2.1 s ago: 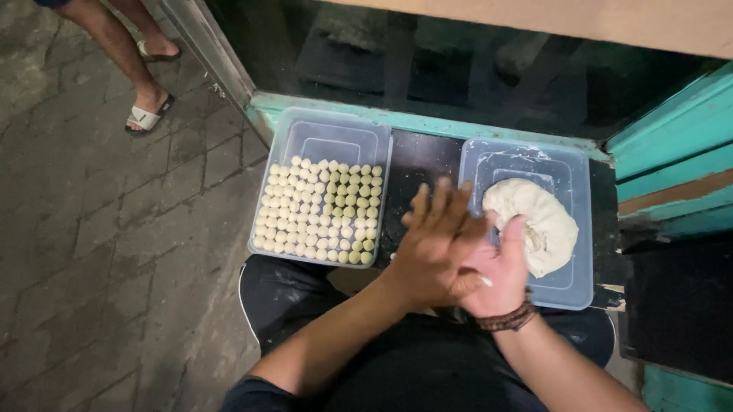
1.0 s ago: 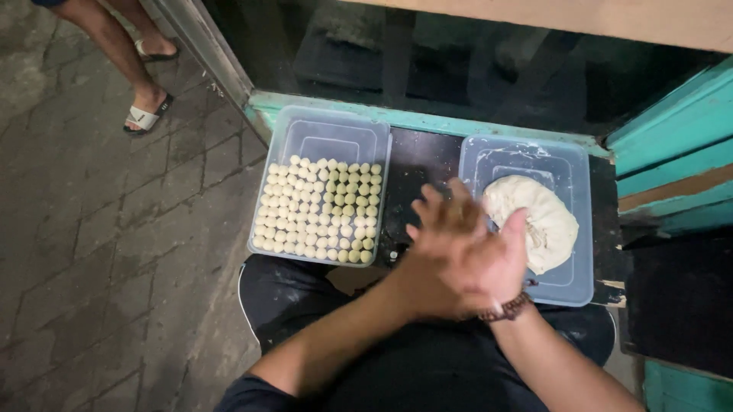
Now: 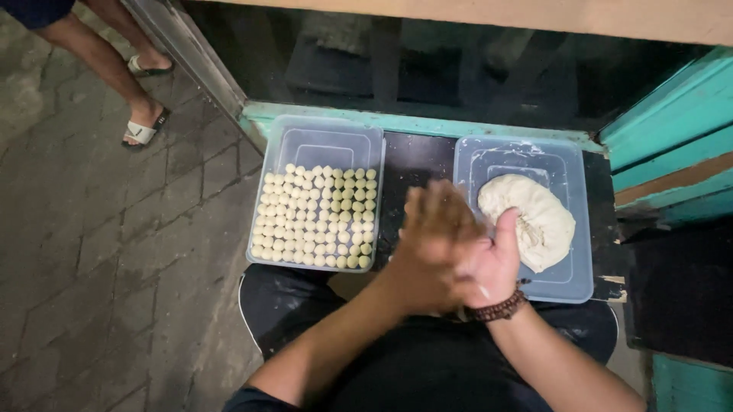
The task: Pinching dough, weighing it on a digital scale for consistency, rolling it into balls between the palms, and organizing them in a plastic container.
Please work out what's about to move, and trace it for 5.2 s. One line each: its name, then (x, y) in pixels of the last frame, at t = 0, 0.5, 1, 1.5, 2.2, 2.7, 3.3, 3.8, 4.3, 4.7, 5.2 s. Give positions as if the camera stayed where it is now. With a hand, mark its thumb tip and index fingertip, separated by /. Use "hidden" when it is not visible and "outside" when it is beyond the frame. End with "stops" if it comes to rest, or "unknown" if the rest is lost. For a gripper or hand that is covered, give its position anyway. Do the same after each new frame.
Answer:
left hand: (489, 290)/(471, 213) (495, 237)/(460, 179) (485, 290)/(482, 223) (472, 278)/(476, 207) (444, 243)/(438, 214) (317, 176)/(315, 168) (285, 173)/(282, 165) (460, 272)/(466, 264) (472, 298)/(486, 288) (461, 302)/(490, 288) (461, 299)/(488, 287)
right hand: (511, 224)/(443, 237) (491, 272)/(477, 230) (521, 220)/(473, 214) (475, 231)/(447, 222) (434, 210)/(422, 214) (447, 212)/(422, 204) (562, 222)/(559, 219) (521, 220)/(525, 213) (521, 228)/(529, 222) (541, 220)/(537, 214) (533, 227)/(536, 221)

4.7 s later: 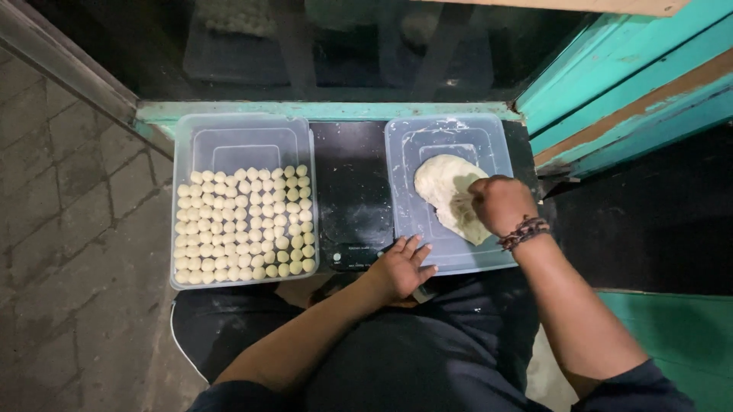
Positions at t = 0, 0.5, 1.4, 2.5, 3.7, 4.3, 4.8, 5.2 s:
small round dough ball: hidden hidden (489, 200) (364, 217) (364, 211) hidden hidden hidden
left hand: (413, 286)/(437, 268) (412, 284)/(436, 267) (412, 283)/(436, 266) (384, 296)/(391, 284) (333, 239)/(332, 228) (376, 230)/(380, 201) (401, 279)/(385, 200) (409, 283)/(394, 203)
right hand: (477, 196)/(472, 190) (470, 202)/(472, 197) (492, 206)/(493, 202) (364, 219)/(363, 217) (357, 223)/(361, 212) (377, 206)/(340, 225) (429, 306)/(429, 235) (437, 221)/(377, 216)

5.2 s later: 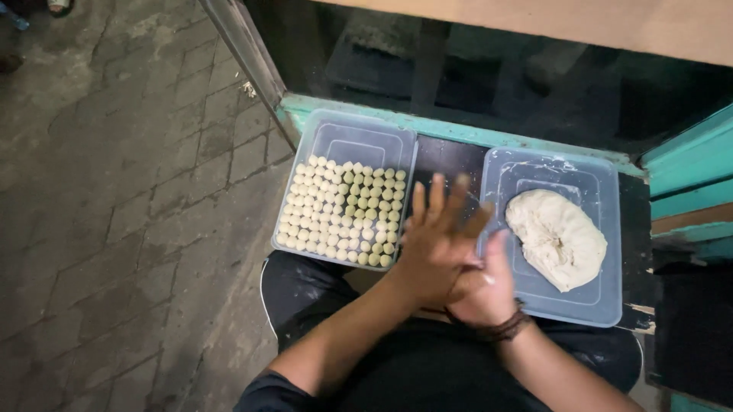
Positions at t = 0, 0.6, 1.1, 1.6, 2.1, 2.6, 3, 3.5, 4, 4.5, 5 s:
left hand: (498, 292)/(503, 213) (509, 316)/(524, 250) (497, 294)/(505, 215) (504, 296)/(509, 226) (463, 246)/(449, 176) (430, 229)/(430, 220) (313, 164)/(307, 161) (311, 159)/(306, 155) (461, 273)/(471, 263) (477, 323)/(507, 305) (473, 322)/(508, 303)
right hand: (543, 239)/(483, 221) (538, 215)/(494, 249) (522, 205)/(475, 243) (492, 227)/(467, 224) (438, 239)/(425, 236) (466, 212)/(429, 202) (498, 222)/(465, 219) (619, 271)/(614, 268) (557, 247)/(565, 238) (562, 247)/(574, 240) (575, 263)/(580, 256)

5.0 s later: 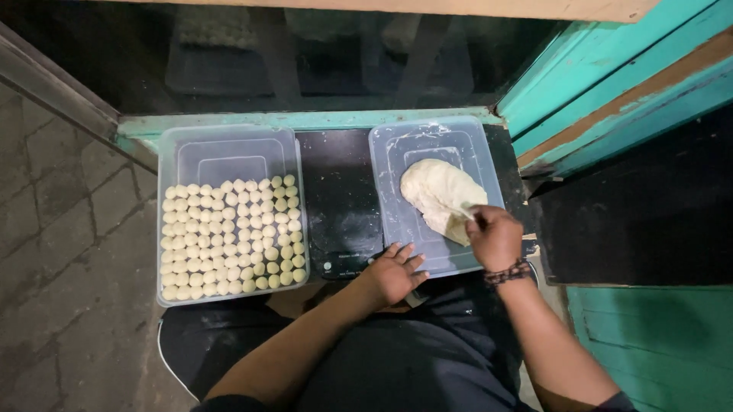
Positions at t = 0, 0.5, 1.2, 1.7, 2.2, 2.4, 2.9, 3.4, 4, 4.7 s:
small dough lump: hidden hidden hidden (472, 207) (366, 222) (356, 221) (354, 222) (350, 222) (357, 219) hidden
left hand: (401, 301)/(426, 272) (401, 298)/(427, 272) (403, 288)/(427, 273) (405, 287)/(428, 272) (415, 306)/(422, 288) (396, 302)/(393, 297) (370, 299)/(365, 292) (345, 281)/(348, 275) (335, 255)/(336, 245) (373, 240)/(345, 194)
right hand: (469, 219)/(471, 211) (455, 217)/(455, 207) (463, 224)/(465, 216) (466, 211)/(467, 201) (374, 222)/(373, 206) (356, 223)/(355, 219) (371, 216)/(368, 208) (351, 220)/(352, 215) (358, 218)/(363, 208) (364, 226)/(348, 219)

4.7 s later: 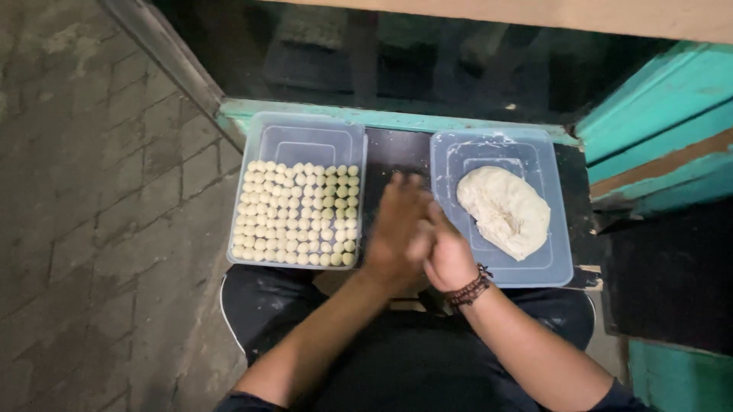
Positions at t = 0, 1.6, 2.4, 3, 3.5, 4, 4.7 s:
left hand: (428, 233)/(408, 185) (466, 269)/(463, 198) (469, 285)/(466, 211) (450, 254)/(444, 184) (434, 230)/(421, 194) (386, 202)/(383, 196) (355, 168)/(356, 166)
right hand: (418, 222)/(404, 214) (477, 268)/(465, 221) (469, 198)/(416, 218) (450, 206)/(412, 211) (394, 254)/(390, 243) (425, 209)/(395, 217) (390, 253)/(391, 253)

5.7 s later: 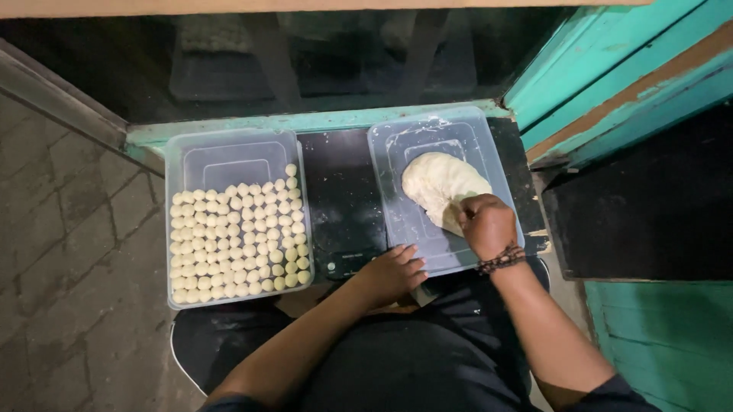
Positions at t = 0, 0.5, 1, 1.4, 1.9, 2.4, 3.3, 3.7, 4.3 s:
small ragged dough piece: hidden hidden hidden (467, 210) (396, 218) (471, 179) hidden hidden (430, 222)
right hand: (461, 211)/(465, 203) (466, 217)/(464, 206) (471, 216)/(469, 206) (464, 221)/(466, 211) (408, 212)/(405, 201) (465, 180)/(467, 173) (472, 202)/(480, 211) (484, 230)/(476, 197) (436, 225)/(433, 218)

